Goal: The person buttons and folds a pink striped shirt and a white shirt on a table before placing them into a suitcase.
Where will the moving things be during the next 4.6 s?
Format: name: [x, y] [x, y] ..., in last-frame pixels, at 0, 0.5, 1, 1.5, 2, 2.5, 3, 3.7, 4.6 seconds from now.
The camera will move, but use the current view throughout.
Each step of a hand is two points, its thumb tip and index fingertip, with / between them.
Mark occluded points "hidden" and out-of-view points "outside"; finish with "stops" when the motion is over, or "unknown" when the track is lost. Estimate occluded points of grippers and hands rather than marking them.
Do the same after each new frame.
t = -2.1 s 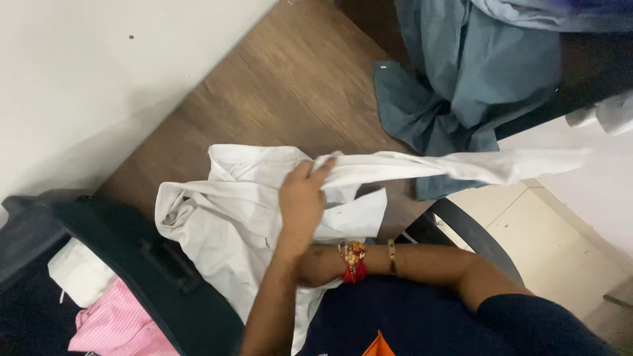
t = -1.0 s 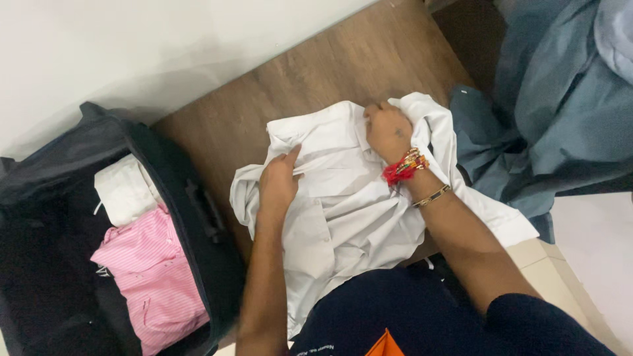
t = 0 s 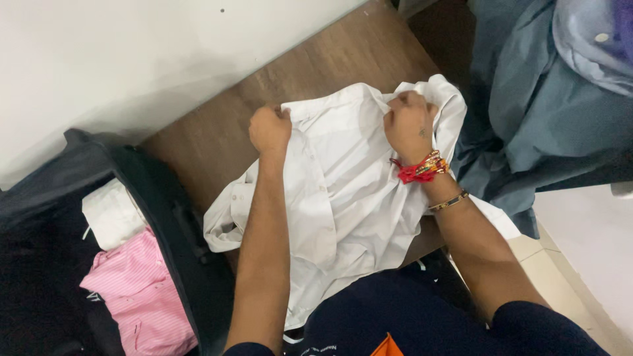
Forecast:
white button-up shirt: [341, 183] [337, 181] [325, 179] [333, 178] [335, 181] [336, 179] [331, 182] [333, 186] [333, 174]
left hand: [287, 105]/[274, 109] [231, 158]/[235, 155] [216, 132]/[215, 125] [310, 160]/[309, 143] [323, 151]/[317, 148] [310, 160]/[293, 133] [271, 157]/[254, 143] [265, 130]/[260, 131] [294, 153]/[295, 145]
right hand: [391, 111]/[392, 105] [416, 106]/[423, 104] [329, 89]/[342, 79] [323, 149]/[321, 141] [330, 150]/[325, 150] [340, 149]/[338, 148] [354, 141]/[358, 124] [363, 106]/[365, 101] [341, 136]/[343, 134]

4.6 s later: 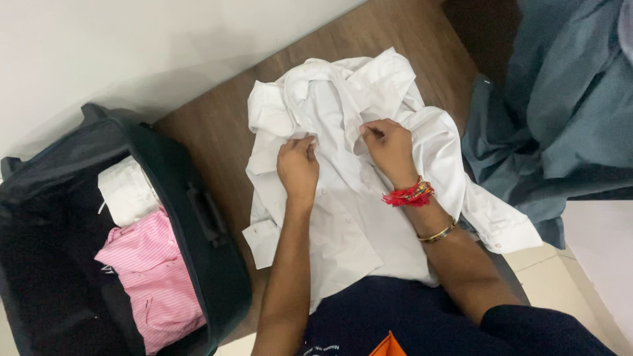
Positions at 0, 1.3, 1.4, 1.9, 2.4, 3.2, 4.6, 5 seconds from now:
white button-up shirt: [349, 173] [349, 177] [348, 177] [350, 178] [349, 178] [349, 179] [350, 182] [351, 186]
left hand: [310, 148]/[312, 139] [333, 145]/[332, 142] [335, 145]/[333, 142] [334, 145]/[331, 141] [336, 146]/[334, 141] [338, 149]/[338, 144] [329, 155]/[329, 151] [331, 158]/[328, 165]
right hand: [361, 134]/[363, 131] [356, 152]/[348, 143] [355, 152]/[347, 145] [350, 153]/[347, 146] [348, 157]/[344, 149] [346, 154]/[345, 147] [342, 159]/[340, 155] [340, 159]/[338, 159]

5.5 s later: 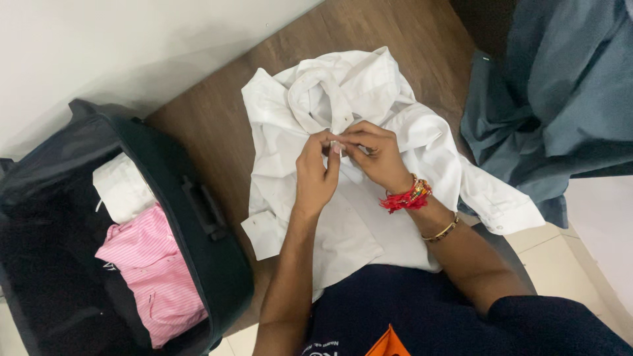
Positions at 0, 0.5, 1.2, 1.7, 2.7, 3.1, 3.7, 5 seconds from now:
white button-up shirt: [349, 173] [349, 173] [354, 173] [350, 169] [353, 167] [351, 167] [349, 163] [351, 160]
left hand: [336, 145]/[334, 141] [336, 146]/[328, 145] [340, 143]/[335, 143] [317, 138]/[312, 126] [308, 145]/[302, 142] [332, 176]/[323, 172] [333, 180]/[331, 178] [344, 165]/[336, 165]
right hand: [345, 146]/[338, 137] [347, 149]/[341, 139] [349, 138]/[349, 140] [354, 160]/[362, 150] [374, 139]/[375, 143] [372, 154]/[370, 152] [355, 172]/[357, 173] [365, 157]/[366, 155]

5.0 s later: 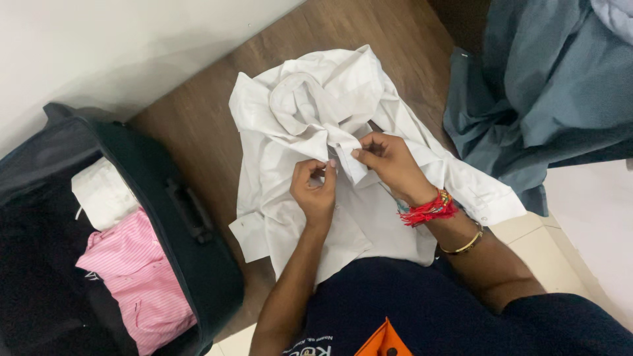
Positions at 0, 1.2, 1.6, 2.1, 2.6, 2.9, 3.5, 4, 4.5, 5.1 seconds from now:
left hand: [332, 163]/[325, 164] [330, 174]/[329, 174] [327, 174]/[325, 173] [330, 174]/[327, 175] [330, 175]/[331, 175] [331, 174]/[331, 174] [325, 170]/[329, 175] [332, 172]/[334, 175] [328, 167]/[330, 170] [310, 144]/[313, 152]
right hand: [353, 155]/[353, 154] [339, 175]/[339, 171] [340, 174]/[340, 169] [338, 176]/[338, 172] [340, 177]/[338, 174] [332, 180]/[336, 175] [337, 182]/[335, 172] [341, 174]/[341, 167] [341, 173]/[343, 162] [346, 181]/[344, 176]

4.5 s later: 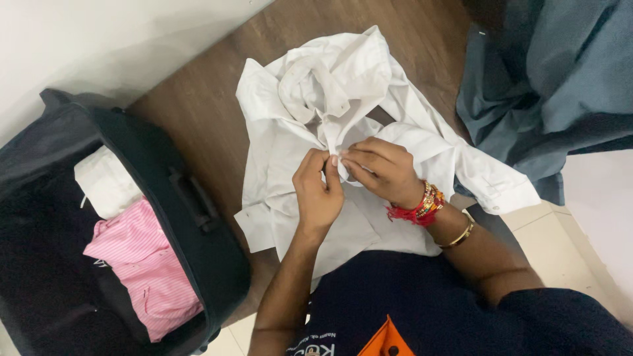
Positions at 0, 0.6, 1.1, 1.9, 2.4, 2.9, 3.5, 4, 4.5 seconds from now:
left hand: [334, 155]/[336, 158] [315, 131]/[318, 139] [331, 156]/[325, 148] [344, 158]/[333, 151] [340, 179]/[333, 177] [343, 191]/[338, 178] [342, 186]/[339, 182] stops
right hand: [347, 162]/[350, 150] [353, 170]/[350, 165] [363, 148]/[360, 149] [368, 151]/[367, 148] [370, 155]/[369, 149] [357, 188]/[353, 175] [352, 186]/[351, 178] [355, 182]/[357, 173] [351, 186]/[353, 178]

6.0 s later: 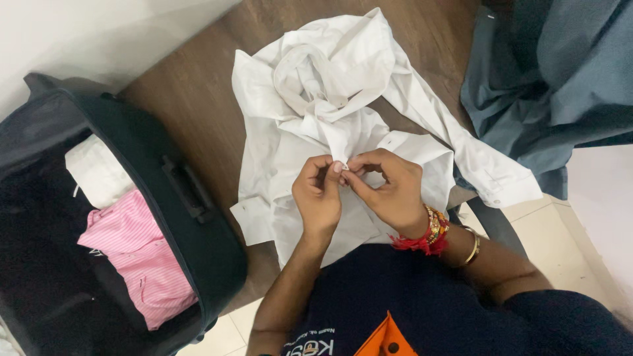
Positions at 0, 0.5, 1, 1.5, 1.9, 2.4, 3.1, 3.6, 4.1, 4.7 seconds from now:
left hand: [339, 162]/[337, 161] [340, 166]/[327, 161] [341, 167]/[333, 165] [346, 173]/[353, 171] [347, 166]/[345, 150] [343, 168]/[346, 158] [338, 157]/[329, 153] [328, 161]/[320, 155] [329, 148]/[319, 137] [285, 121]/[269, 124]
right hand: [346, 171]/[355, 156] [354, 168]/[355, 158] [353, 166]/[362, 159] [348, 176]/[351, 168] [364, 172]/[366, 154] [354, 172]/[354, 157] [355, 161]/[352, 154] [367, 171]/[363, 169] [377, 173]/[368, 161] [373, 171]/[364, 157]

